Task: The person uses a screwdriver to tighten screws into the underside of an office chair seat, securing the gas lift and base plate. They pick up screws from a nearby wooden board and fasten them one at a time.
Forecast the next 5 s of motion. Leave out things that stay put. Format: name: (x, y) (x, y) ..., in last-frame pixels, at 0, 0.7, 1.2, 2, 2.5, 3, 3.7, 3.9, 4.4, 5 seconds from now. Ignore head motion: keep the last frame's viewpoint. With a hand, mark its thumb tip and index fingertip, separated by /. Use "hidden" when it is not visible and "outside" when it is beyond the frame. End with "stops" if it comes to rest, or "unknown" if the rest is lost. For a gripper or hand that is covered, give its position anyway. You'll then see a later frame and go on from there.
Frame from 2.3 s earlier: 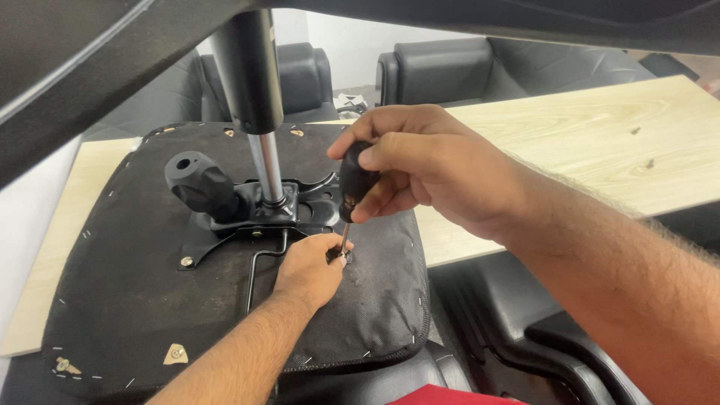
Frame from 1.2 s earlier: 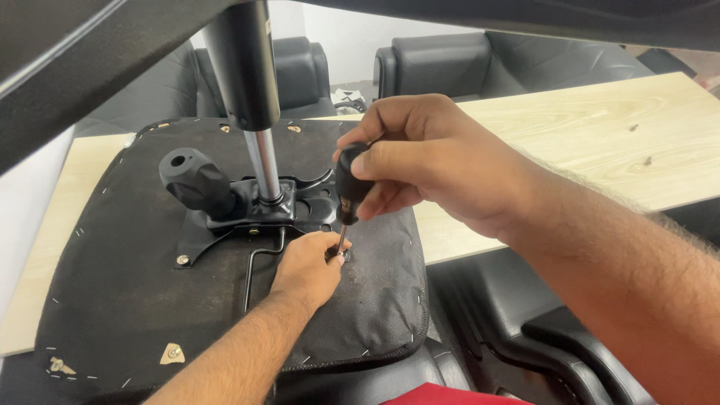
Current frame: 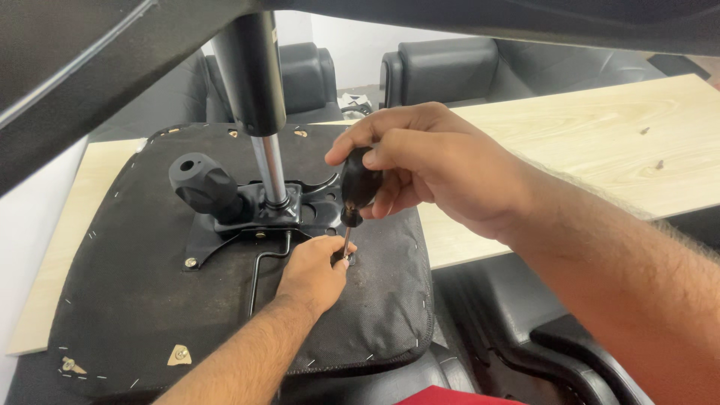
left hand: (346, 262)/(350, 252) (346, 264)/(351, 253) (347, 265)/(352, 253) (347, 265)/(351, 254) (347, 265)/(350, 254) (347, 264)/(350, 253) (348, 262)/(351, 252) (347, 261)/(352, 250) (348, 269)/(352, 250) (369, 265)/(356, 252)
right hand: (370, 153)/(333, 161) (337, 167)/(345, 155) (322, 170)/(325, 141) (334, 166)/(326, 154) (334, 157)/(336, 155) (355, 128)/(321, 135) (324, 166)/(318, 142) (328, 171)/(327, 158) (333, 155)/(368, 148) (321, 158)/(346, 158)

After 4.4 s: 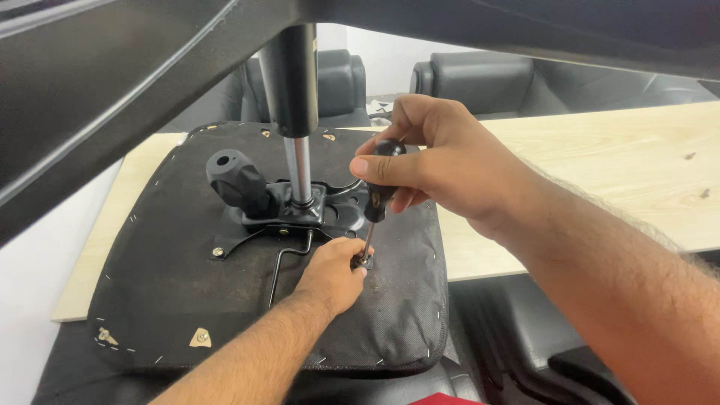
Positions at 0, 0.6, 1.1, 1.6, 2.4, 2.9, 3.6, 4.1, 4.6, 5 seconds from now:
black-handled screwdriver: (377, 202) (366, 214) (364, 220) (367, 216) (378, 214) (378, 209) (387, 201) (387, 199) (391, 202) (395, 198)
left hand: (363, 271)/(368, 254) (384, 269)/(372, 255) (376, 255)/(378, 257) (375, 250)/(373, 249) (384, 253)/(377, 254) (388, 261)/(372, 250) (388, 265)/(373, 251) (388, 266)/(382, 252) (380, 256)/(375, 252) (376, 253)/(376, 257)
right hand: (355, 160)/(389, 155) (345, 162)/(367, 163) (344, 173)/(325, 178) (351, 166)/(332, 176) (351, 166)/(341, 183) (355, 150)/(329, 169) (365, 152)/(364, 155) (357, 154)/(370, 147) (367, 147)/(385, 148) (372, 144)/(408, 143)

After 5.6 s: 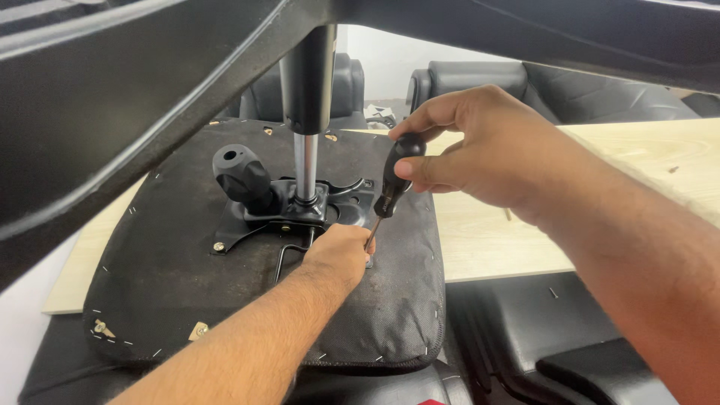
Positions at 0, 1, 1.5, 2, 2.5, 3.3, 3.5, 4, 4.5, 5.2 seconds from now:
left hand: (365, 252)/(368, 259) (363, 251)/(362, 257) (364, 248)/(361, 252) (361, 244)/(357, 246) (361, 249)/(357, 254) (358, 251)/(357, 255) (358, 251)/(359, 258) (356, 251)/(356, 252) (354, 252)/(357, 251) (355, 252)/(360, 259)
right hand: (404, 172)/(399, 144) (391, 163)/(414, 148) (371, 169)/(406, 153) (384, 163)/(388, 114) (400, 165)/(420, 150) (399, 197)/(400, 172) (378, 177)/(401, 158) (364, 178)/(407, 173) (390, 176)/(405, 162) (383, 170)/(384, 159)

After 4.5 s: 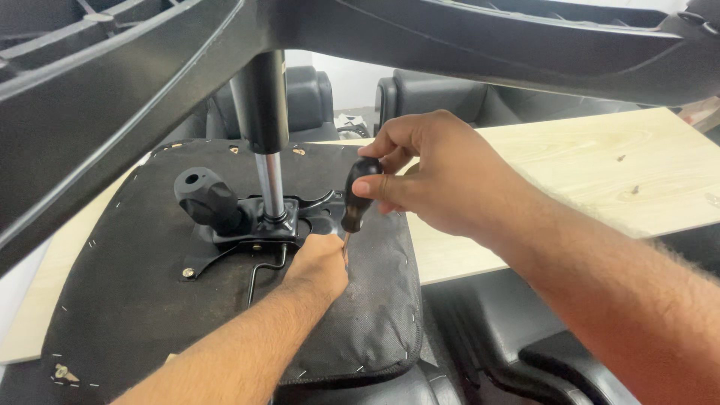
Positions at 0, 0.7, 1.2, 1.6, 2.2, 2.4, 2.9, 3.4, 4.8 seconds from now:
black-handled screwdriver: (354, 210) (359, 210) (362, 208) (364, 207) (368, 210) (372, 213) (367, 210) (359, 214) (373, 211)
right hand: (361, 189)/(375, 173) (353, 184)/(355, 172) (356, 175)/(374, 157) (368, 182)/(356, 142) (377, 184)/(408, 178) (392, 189)/(387, 158) (358, 184)/(397, 182) (364, 214)/(359, 178) (373, 187)/(402, 174)

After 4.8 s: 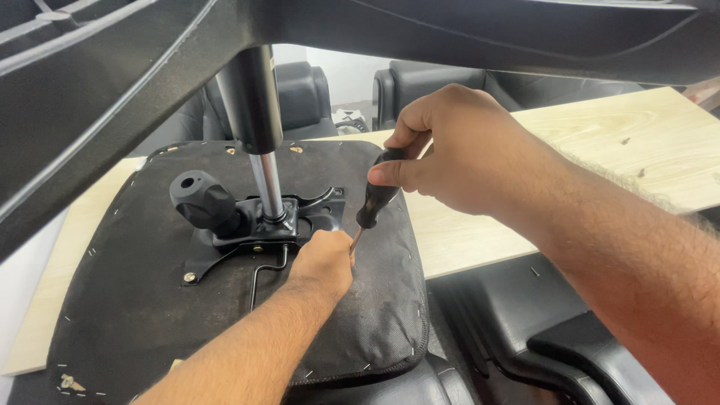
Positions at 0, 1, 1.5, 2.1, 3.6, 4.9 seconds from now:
black-handled screwdriver: (372, 205) (360, 207) (362, 203) (366, 203) (365, 200) (437, 271)
left hand: (342, 263)/(345, 263) (343, 257)/(346, 266) (341, 254)/(347, 265) (341, 256)/(342, 261) (347, 275)/(349, 257) (372, 321)/(370, 281)
right hand: (371, 180)/(400, 165) (369, 184)/(358, 165) (352, 176)/(374, 154) (383, 189)/(367, 161) (355, 164)/(391, 139) (453, 309)/(431, 293)

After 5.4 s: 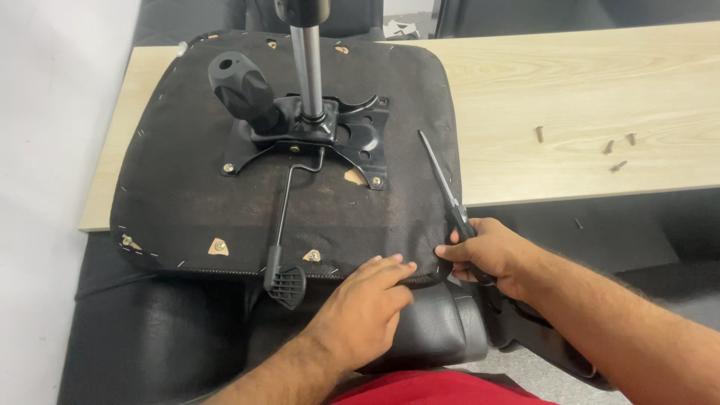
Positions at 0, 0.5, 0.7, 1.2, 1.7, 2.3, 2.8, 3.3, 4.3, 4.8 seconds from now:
black-handled screwdriver: (459, 214) (471, 218) (508, 203) (587, 186) (583, 154) (567, 157) (528, 181) (466, 187) (416, 225) (405, 236)
black office chair seat with gas lift and base: (290, 158) (293, 157) (286, 154) (281, 154) (283, 154) (283, 154) (283, 154) (283, 160) (303, 166) (311, 169)
left hand: (399, 303)/(412, 287) (410, 278)/(402, 295) (393, 258)/(395, 280) (382, 251)/(398, 282) (492, 199)/(496, 230) (497, 205)/(497, 235) (458, 238)/(443, 272) (401, 248)/(391, 267) (369, 272)/(352, 287) (318, 286)/(280, 309)
right hand: (438, 251)/(454, 245) (446, 245)/(462, 253) (496, 221)/(516, 234) (593, 204)/(596, 208) (593, 173)/(584, 150) (591, 174)/(585, 169) (551, 198)/(547, 191) (491, 209)/(492, 202) (449, 239)/(440, 223) (439, 246)/(430, 229)

